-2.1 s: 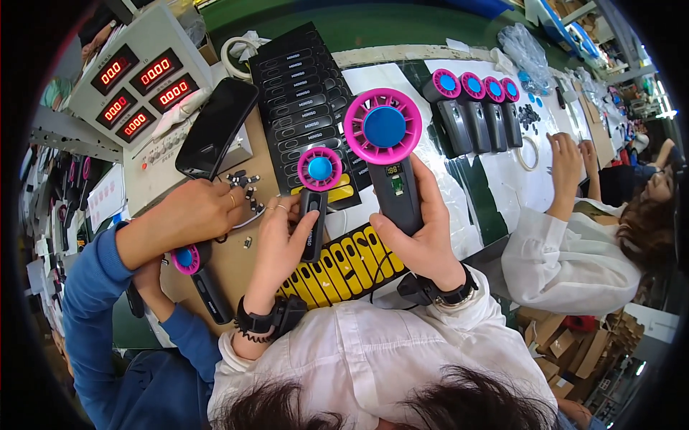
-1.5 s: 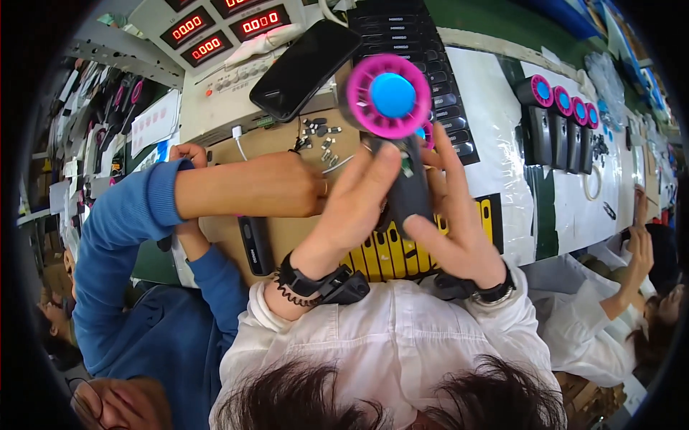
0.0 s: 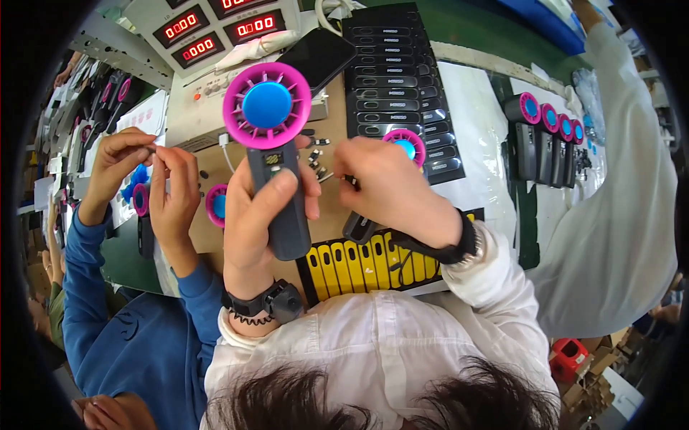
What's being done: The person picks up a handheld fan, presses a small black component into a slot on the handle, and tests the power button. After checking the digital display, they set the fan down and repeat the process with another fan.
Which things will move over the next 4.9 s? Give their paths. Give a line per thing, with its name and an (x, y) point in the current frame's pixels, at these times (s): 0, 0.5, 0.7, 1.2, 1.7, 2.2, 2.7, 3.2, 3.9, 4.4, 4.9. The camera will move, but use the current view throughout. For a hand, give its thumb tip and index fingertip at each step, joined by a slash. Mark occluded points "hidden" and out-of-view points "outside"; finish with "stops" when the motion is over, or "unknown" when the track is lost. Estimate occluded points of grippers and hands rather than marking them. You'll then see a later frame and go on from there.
black handheld fan with pink head: (273, 153) (383, 177) (391, 180) (380, 176) (373, 177) (381, 182) (388, 186) (389, 188) (382, 186) (367, 177) (385, 184)
small black button piece: (351, 181) (426, 218) (432, 222) (420, 211) (407, 210) (412, 215) (418, 221) (415, 224) (415, 223) (406, 214) (416, 222)
left hand: (281, 168)/(301, 142) (421, 226)/(403, 171) (427, 229)/(409, 180) (418, 223)/(407, 178) (405, 217)/(400, 179) (412, 223)/(405, 179) (416, 228)/(409, 185) (414, 229)/(409, 183) (410, 222)/(399, 186) (396, 213)/(392, 176) (407, 223)/(411, 188)
right hand: (360, 187)/(348, 174) (427, 225)/(424, 206) (434, 228)/(434, 215) (442, 220)/(441, 213) (431, 252)/(425, 244) (428, 251)/(425, 240) (433, 247)/(427, 234) (417, 234)/(415, 214) (432, 228)/(431, 223) (430, 246)/(422, 244) (444, 236)/(445, 224)

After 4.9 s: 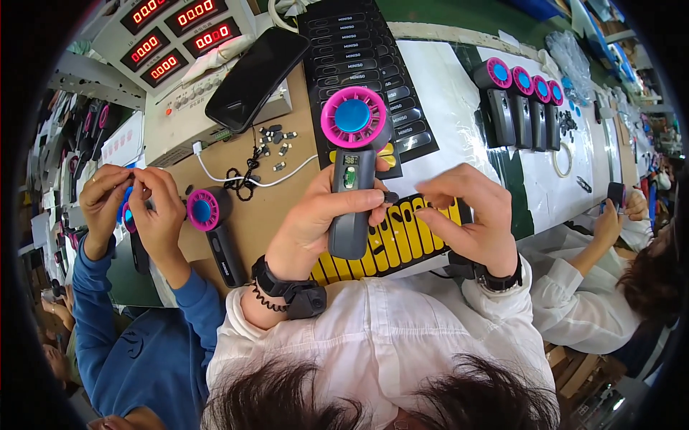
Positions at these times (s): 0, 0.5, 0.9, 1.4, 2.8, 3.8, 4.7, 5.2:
black handheld fan with pink head: (352, 161) (343, 154) (352, 156) (342, 165) (359, 160) (364, 157) (430, 217) (402, 177)
small black button piece: (391, 198) (403, 184) (398, 188) hidden (411, 188) (364, 169) (516, 192) (433, 210)
left hand: (379, 198)/(382, 164) (378, 183)/(372, 150) (392, 190)/(375, 151) (378, 201)/(365, 166) (394, 205)/(384, 161) (372, 209)/(381, 164) (396, 234)/(417, 188) (386, 233)/(411, 174)
right hand: (425, 211)/(423, 197) (416, 179)/(411, 182) (410, 182)/(402, 184) (402, 248)/(401, 241) (419, 187)/(414, 176) (383, 183)/(375, 166) (523, 194)/(512, 191) (453, 200)/(448, 196)

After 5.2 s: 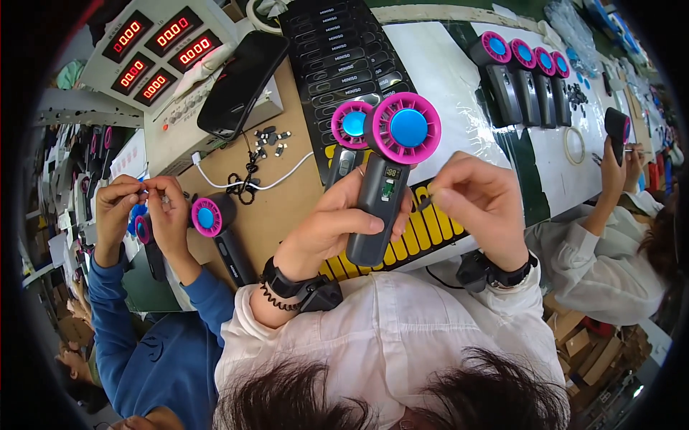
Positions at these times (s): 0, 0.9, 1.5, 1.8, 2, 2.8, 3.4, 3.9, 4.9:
black handheld fan with pink head: (393, 170) (382, 166) (383, 162) (381, 156) (374, 156) (376, 163) (387, 167) (326, 144) (321, 144)
small black button piece: (424, 202) (381, 180) (379, 176) (379, 173) (371, 173) hidden hidden (324, 164) hidden
sheet of black MINISO labels: (344, 90) (344, 90) (344, 90) (344, 90) (344, 90) (344, 90) (344, 90) (344, 90) (331, 78)
left hand: (379, 227)/(404, 163) (374, 218)/(392, 159) (379, 195)/(395, 165) (376, 188)/(395, 161) (361, 189)/(391, 159) (362, 181)/(371, 143) (368, 178)/(381, 152) (303, 149)/(334, 150) (306, 150)/(328, 144)
right hand: (444, 191)/(439, 187) (396, 184)/(395, 180) (399, 185)/(388, 169) (406, 184)/(386, 167) (411, 188)/(397, 143) (387, 184)/(395, 82) (408, 175)/(413, 90) (476, 174)/(471, 154) (385, 123)/(378, 90)

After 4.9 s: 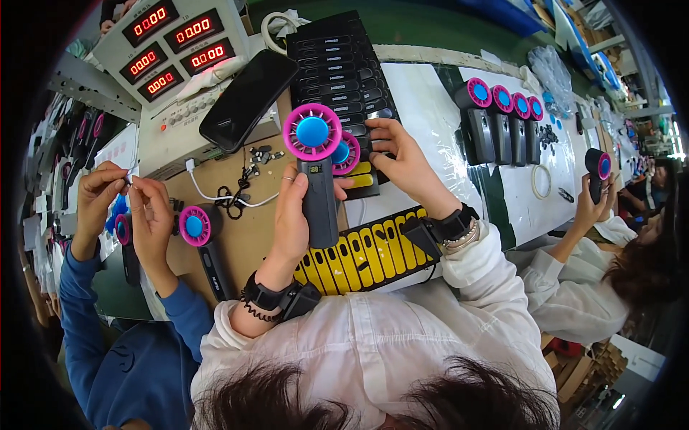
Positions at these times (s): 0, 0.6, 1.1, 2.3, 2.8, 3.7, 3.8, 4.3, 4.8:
black handheld fan with pink head: (315, 168) (277, 163) (315, 167) (359, 183) (361, 184) (365, 183) (366, 185) (358, 187) (382, 184)
small black button piece: hidden (281, 177) (318, 183) hidden hidden hidden hidden hidden hidden
sheet of black MINISO labels: (336, 107) (371, 108) (410, 129) (401, 130) (394, 130) (395, 126) (395, 126) (397, 133) (403, 122)
black MINISO faceplate sticker: hidden hidden hidden (400, 184) (397, 185) (398, 174) (398, 174) (400, 171) (415, 176)
left hand: (302, 172)/(321, 169) (262, 172)/(290, 164) (304, 170)/(330, 158) (362, 189)/(367, 172) (366, 194)/(366, 172) (368, 194)/(367, 170) (370, 194)/(366, 170) (366, 198)/(356, 165) (386, 190)/(381, 172)
right hand: (373, 155)/(370, 124) (422, 122)/(410, 105) (458, 179)/(455, 156) (408, 196)/(407, 183) (407, 197)/(405, 187) (411, 186)/(411, 179) (409, 186)/(409, 179) (414, 181)/(413, 176) (421, 186)/(419, 171)

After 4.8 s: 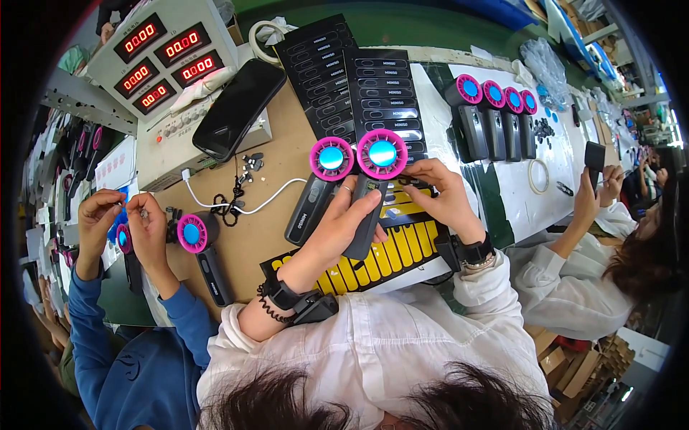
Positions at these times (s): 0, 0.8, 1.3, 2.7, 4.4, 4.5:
black handheld fan with pink head: (372, 187) (331, 161) (309, 163) (307, 164) stops
small black button piece: hidden (339, 177) (333, 181) (324, 174) hidden hidden
sheet of black MINISO labels: (392, 124) (373, 126) stops
black MINISO faceplate sticker: (407, 177) (389, 190) (335, 185) (331, 180) stops
left hand: (375, 193)/(372, 175) (303, 166)/(339, 152) (283, 176)/(320, 147) (285, 187)/(321, 142) (302, 172)/(312, 147) (301, 172)/(313, 147)
right hand: (413, 186)/(410, 172) (398, 207)/(398, 189) (350, 204)/(349, 190) (345, 198)/(341, 185) (346, 207)/(343, 190) (346, 207)/(344, 191)

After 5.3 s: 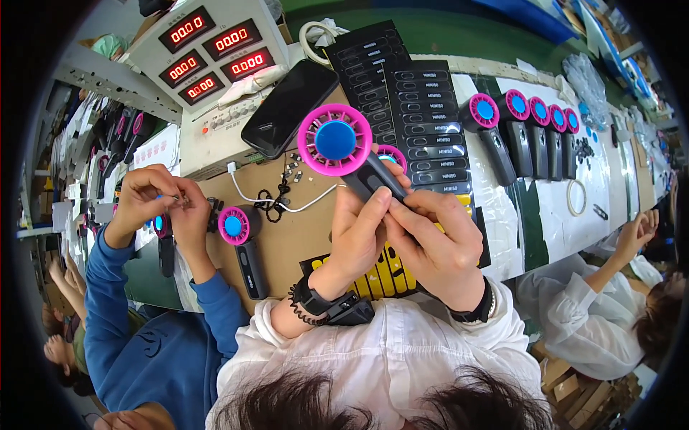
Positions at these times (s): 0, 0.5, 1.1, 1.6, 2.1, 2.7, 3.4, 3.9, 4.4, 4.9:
black handheld fan with pink head: (358, 168) (361, 168) (364, 169) (365, 169) (371, 168) (368, 167) (369, 169) (373, 168) (378, 171) (384, 172)
small black button piece: (375, 184) (373, 183) (377, 186) (374, 183) hidden hidden hidden (379, 183) (383, 187) (390, 188)
black MINISO faceplate sticker: (381, 190) (380, 190) (383, 195) (381, 194) (385, 197) (383, 196) (382, 197) (386, 201) (389, 206) (394, 208)
left hand: (383, 191)/(374, 151) (390, 198)/(379, 156) (393, 201)/(384, 163) (384, 188)/(386, 168) (385, 182)/(392, 171) (373, 172)/(385, 170) (384, 184)/(387, 172) (369, 189)/(390, 163) (381, 221)/(394, 160) (391, 247)/(402, 159)
right hand: (399, 217)/(397, 203) (408, 238)/(407, 214) (402, 241)/(405, 221) (394, 241)/(397, 220) (392, 236)/(396, 214) unknown

